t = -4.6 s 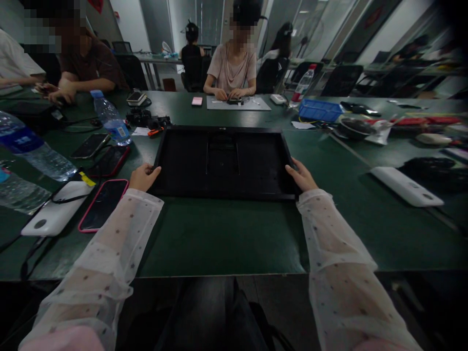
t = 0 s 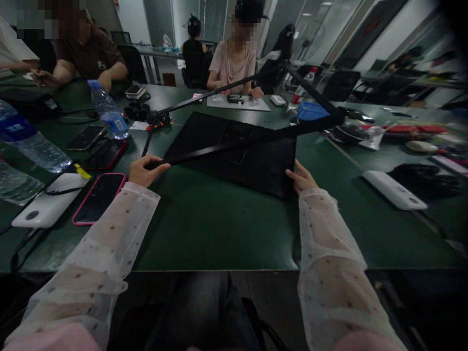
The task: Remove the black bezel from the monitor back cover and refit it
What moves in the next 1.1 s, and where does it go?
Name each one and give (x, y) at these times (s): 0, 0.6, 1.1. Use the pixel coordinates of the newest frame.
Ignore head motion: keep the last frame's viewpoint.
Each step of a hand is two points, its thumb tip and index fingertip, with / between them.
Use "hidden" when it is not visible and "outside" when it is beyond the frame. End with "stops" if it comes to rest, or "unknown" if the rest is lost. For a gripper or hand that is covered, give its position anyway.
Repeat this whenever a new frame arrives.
black rectangular monitor bezel: (238, 117) (215, 148) (213, 156)
left hand: (167, 165)/(163, 163) (171, 175)/(162, 171) (160, 163)/(153, 163)

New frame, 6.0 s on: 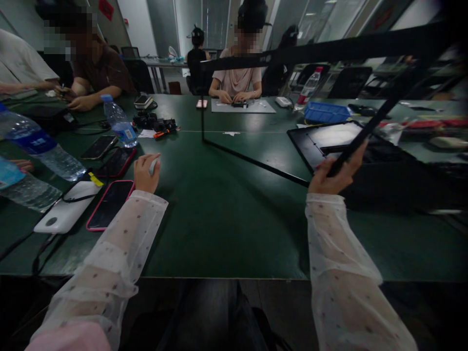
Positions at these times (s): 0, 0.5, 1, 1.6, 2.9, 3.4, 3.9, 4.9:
black rectangular monitor bezel: hidden (235, 154) (231, 164) (229, 162) (237, 120) (238, 92) (244, 118) (226, 157)
black monitor back cover: (358, 161) (358, 161) (358, 161) (358, 161) (358, 161) hidden hidden (225, 161)
left hand: (159, 160)/(161, 159) (178, 174)/(175, 160) (185, 187)/(184, 181) (185, 185)/(182, 180) (178, 169)/(174, 168) (172, 164)/(167, 163) (179, 170)/(174, 167) (185, 193)/(179, 187)

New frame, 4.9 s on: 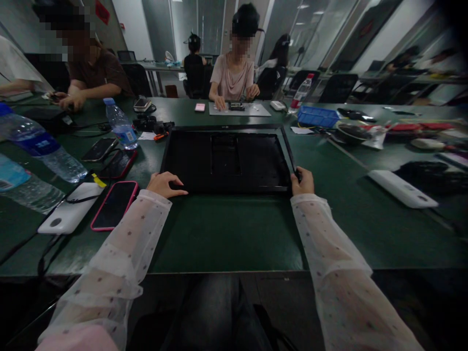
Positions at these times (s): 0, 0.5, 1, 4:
left hand: (187, 193)/(181, 187) (185, 187)/(181, 183) (168, 173)/(164, 177) (158, 163)/(142, 148)

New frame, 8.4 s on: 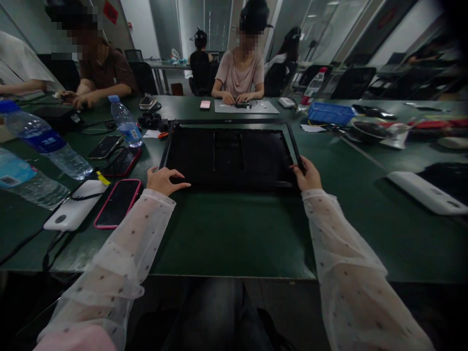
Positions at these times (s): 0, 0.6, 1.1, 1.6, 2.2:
left hand: (188, 183)/(181, 179) (189, 183)/(182, 184) (166, 169)/(165, 166) stops

